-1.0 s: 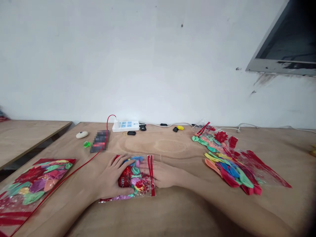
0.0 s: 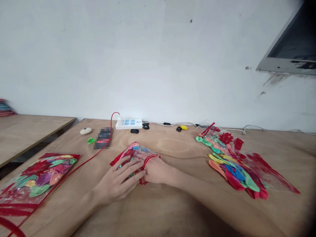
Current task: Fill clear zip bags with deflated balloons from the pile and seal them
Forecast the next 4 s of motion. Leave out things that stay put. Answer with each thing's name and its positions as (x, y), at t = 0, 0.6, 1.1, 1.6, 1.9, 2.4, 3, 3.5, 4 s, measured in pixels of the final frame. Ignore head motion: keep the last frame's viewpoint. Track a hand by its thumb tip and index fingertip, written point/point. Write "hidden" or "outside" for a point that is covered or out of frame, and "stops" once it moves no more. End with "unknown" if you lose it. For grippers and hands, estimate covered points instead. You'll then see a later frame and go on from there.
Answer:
clear red-printed zip bag of balloons: (134, 163) (138, 152) (149, 150) (153, 162) (154, 166) (154, 163) (153, 162) (156, 162) (152, 157)
left hand: (135, 178)/(144, 174) (125, 162)/(128, 162) (135, 127)/(131, 129) (138, 177)/(144, 177) (138, 188)/(146, 189) (140, 163)/(132, 175) (140, 160)/(139, 157) (158, 168)/(158, 153) (153, 171)/(157, 155)
right hand: (134, 173)/(132, 167) (154, 163)/(148, 142) (160, 130)/(170, 131) (173, 190)/(165, 188) (173, 191)/(164, 187) (167, 161)/(172, 173) (166, 164)/(166, 164) (163, 158)/(160, 154) (148, 164)/(146, 149)

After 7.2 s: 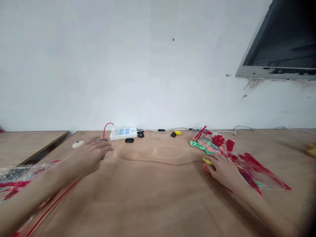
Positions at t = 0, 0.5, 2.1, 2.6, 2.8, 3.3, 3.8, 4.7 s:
clear zip bag with red print: (262, 172) (256, 166) (140, 207) (144, 199) (142, 196) (141, 196) (137, 191) (129, 183)
pile of colorful deflated balloons: (239, 172) (239, 172) (239, 172) (239, 172) (239, 172) (223, 178) (179, 170) (170, 162)
left hand: (100, 156)/(113, 151) (163, 177)/(169, 173) (137, 228)/(148, 181) (136, 234)/(146, 180) (137, 224)/(144, 178) (136, 221)/(144, 180) unknown
right hand: (207, 163)/(205, 159) (229, 158)/(226, 156) unknown

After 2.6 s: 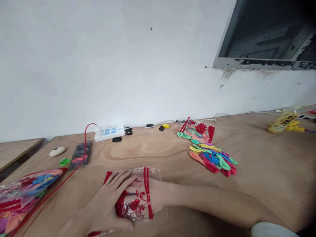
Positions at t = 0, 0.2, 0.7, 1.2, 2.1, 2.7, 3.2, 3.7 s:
clear zip bag with red print: (133, 196) (131, 193) (131, 193) (126, 190) (118, 183) stops
pile of colorful deflated balloons: (214, 159) (214, 159) (205, 162) (166, 161) (159, 155) (152, 154) stops
left hand: (129, 230)/(136, 177) (129, 221)/(134, 175) (129, 218)/(134, 177) unknown

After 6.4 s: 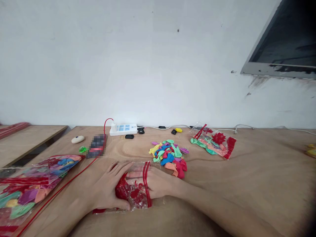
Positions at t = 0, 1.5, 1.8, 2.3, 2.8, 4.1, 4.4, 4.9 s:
yellow deflated balloon: hidden (163, 140) (159, 149) (131, 180) stops

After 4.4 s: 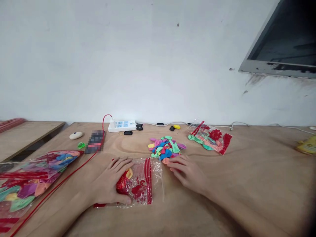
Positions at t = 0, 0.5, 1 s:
red deflated balloon: (178, 166) (178, 164) (184, 159)
right hand: (174, 169)/(167, 167) (180, 169)/(178, 169) (191, 156)/(185, 154)

